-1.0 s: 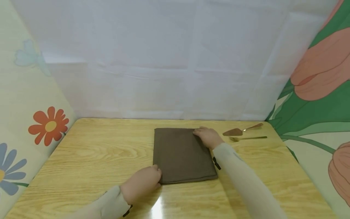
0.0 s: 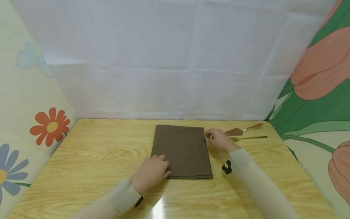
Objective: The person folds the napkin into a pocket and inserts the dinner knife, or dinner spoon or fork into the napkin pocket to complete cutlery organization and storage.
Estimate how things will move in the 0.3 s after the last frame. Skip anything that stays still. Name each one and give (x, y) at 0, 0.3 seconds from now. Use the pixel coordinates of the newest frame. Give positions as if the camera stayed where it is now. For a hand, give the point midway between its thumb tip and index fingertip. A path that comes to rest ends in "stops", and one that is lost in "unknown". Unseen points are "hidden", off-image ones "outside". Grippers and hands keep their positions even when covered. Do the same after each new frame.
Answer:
left hand: (157, 170) (177, 173)

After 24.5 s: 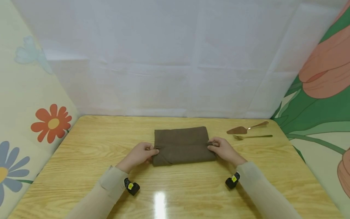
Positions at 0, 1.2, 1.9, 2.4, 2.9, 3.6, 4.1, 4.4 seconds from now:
left hand: (144, 152) (144, 150) (147, 147) (146, 147) (145, 146) (145, 137) (147, 137) (148, 137)
right hand: (196, 144) (197, 145) (197, 144) (198, 144) (198, 143) (195, 135) stops

